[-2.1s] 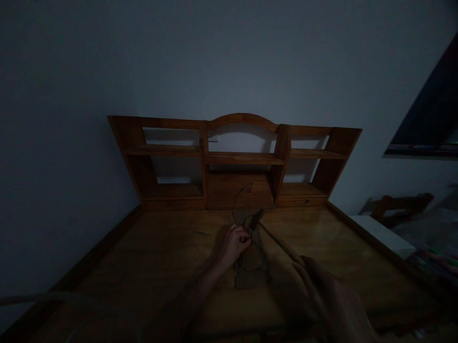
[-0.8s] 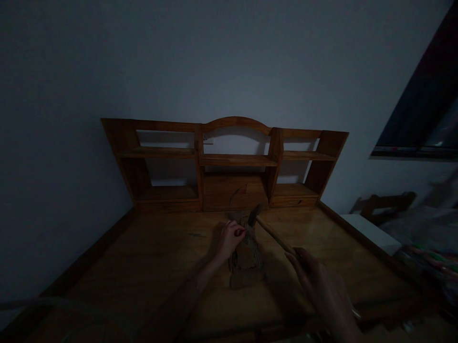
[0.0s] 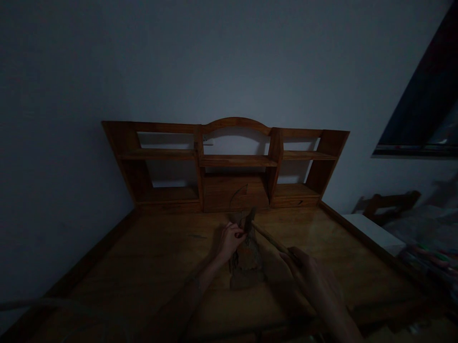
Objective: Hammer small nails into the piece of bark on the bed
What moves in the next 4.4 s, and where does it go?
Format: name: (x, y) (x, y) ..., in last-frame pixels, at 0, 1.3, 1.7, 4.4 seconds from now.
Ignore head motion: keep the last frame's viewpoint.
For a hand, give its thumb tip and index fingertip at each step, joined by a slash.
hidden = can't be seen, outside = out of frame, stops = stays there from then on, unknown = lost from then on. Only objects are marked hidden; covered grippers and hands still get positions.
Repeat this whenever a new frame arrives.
hammer with wooden handle: (272, 242) (285, 240) (291, 243) (300, 255)
left hand: (245, 235)/(246, 236) (237, 234)/(247, 221) (237, 233)/(245, 219) (250, 247)/(251, 249)
right hand: (287, 254)/(288, 259) (302, 259)/(299, 259) (310, 269)/(306, 262) (330, 295)/(324, 285)

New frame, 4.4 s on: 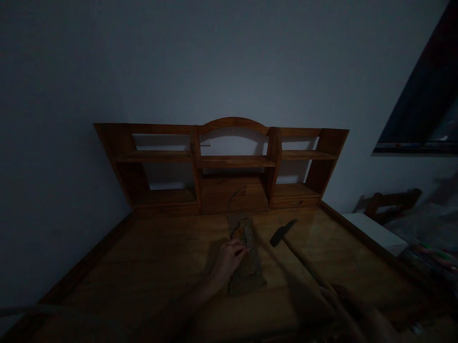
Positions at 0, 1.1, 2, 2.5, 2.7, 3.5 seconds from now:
hammer with wooden handle: (301, 258) (277, 256) (280, 247) (273, 258) (277, 252) (273, 255)
right hand: (332, 301)/(326, 290) (312, 294)/(303, 275) (306, 277)/(303, 265) (299, 290)/(292, 278) (302, 281)/(297, 271) (304, 288)/(297, 276)

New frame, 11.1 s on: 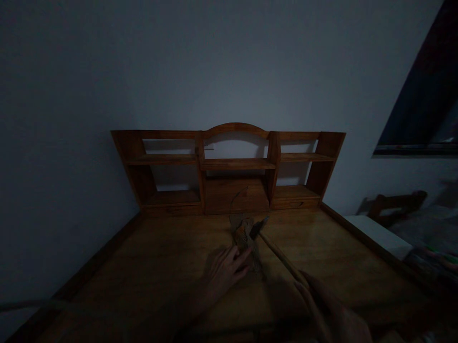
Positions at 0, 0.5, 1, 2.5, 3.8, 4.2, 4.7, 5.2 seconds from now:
hammer with wooden handle: (279, 255) (281, 255) (281, 254) (303, 260) (302, 260) (299, 259) stops
left hand: (245, 268)/(251, 249) (246, 254)/(244, 248) (247, 252)/(247, 256) (246, 253)/(246, 253) (243, 258)/(252, 242) (242, 257)/(251, 241) (240, 253)/(247, 235) (241, 252)/(247, 233)
right hand: (311, 294)/(303, 275) (313, 294)/(304, 275) (312, 291)/(306, 274) (326, 301)/(323, 289) (322, 290)/(314, 289) stops

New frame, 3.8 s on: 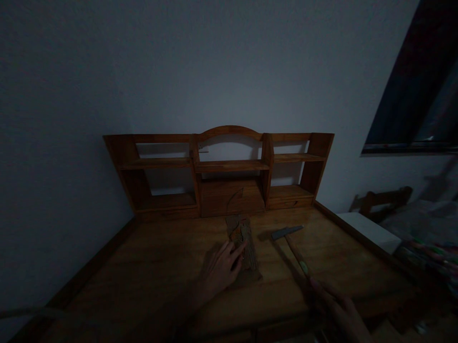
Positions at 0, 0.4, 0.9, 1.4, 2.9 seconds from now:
left hand: (239, 258)/(248, 242) (238, 257)/(247, 241) (236, 253)/(243, 236) (237, 252)/(242, 233) (238, 244)/(240, 226)

